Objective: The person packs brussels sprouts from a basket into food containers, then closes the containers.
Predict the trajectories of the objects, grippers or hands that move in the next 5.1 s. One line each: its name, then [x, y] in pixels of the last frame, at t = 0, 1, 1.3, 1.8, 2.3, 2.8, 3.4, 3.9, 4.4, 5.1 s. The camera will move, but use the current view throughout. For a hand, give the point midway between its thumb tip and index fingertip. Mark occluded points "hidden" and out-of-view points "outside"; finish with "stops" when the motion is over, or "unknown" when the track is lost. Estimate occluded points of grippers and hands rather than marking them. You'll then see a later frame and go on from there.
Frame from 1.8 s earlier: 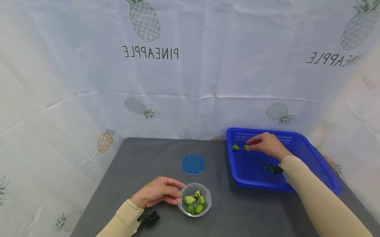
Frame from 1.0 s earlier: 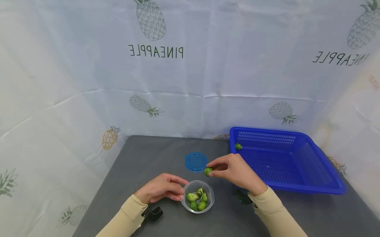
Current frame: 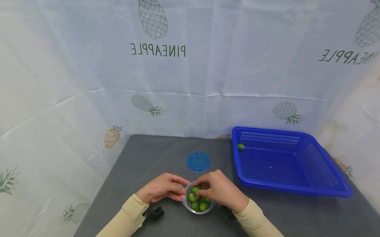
green brussels sprout: [240, 146] [240, 146] [240, 146] [240, 146] [241, 148] [241, 148] [240, 148] [247, 145] [248, 152] [202, 184]
right hand: [194, 193] [228, 153] [243, 144] [244, 147] [244, 148] [243, 149] [240, 150] [248, 147] [250, 155] [202, 186]

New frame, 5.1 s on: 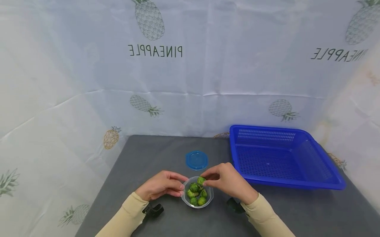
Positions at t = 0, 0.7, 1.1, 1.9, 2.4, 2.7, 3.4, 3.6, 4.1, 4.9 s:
green brussels sprout: [201, 181] [197, 190] [197, 193] [197, 193] [197, 193] [197, 193] [197, 193] [197, 193] [197, 193] hidden
blue plastic lid: [197, 160] [197, 160] [197, 160] [197, 160] [195, 160] [195, 160] [195, 159] [195, 164] [195, 181] [196, 190]
left hand: [185, 186] [185, 185] [185, 185] [180, 163] [185, 158] [185, 158] [182, 159] [181, 164] [182, 177] [184, 187]
right hand: [201, 183] [197, 193] [197, 192] [208, 161] [206, 161] [206, 160] [210, 159] [210, 165] [209, 178] [206, 184]

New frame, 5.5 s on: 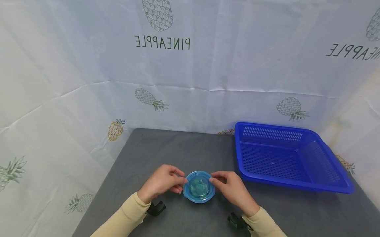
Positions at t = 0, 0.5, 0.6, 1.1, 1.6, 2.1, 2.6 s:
blue plastic lid: [199, 187] [199, 177] [199, 173] stops
clear plastic food container: [199, 190] [199, 180] [199, 175] stops
left hand: [187, 182] [188, 174] [188, 170] stops
right hand: [209, 181] [210, 173] [210, 169] [208, 167] stops

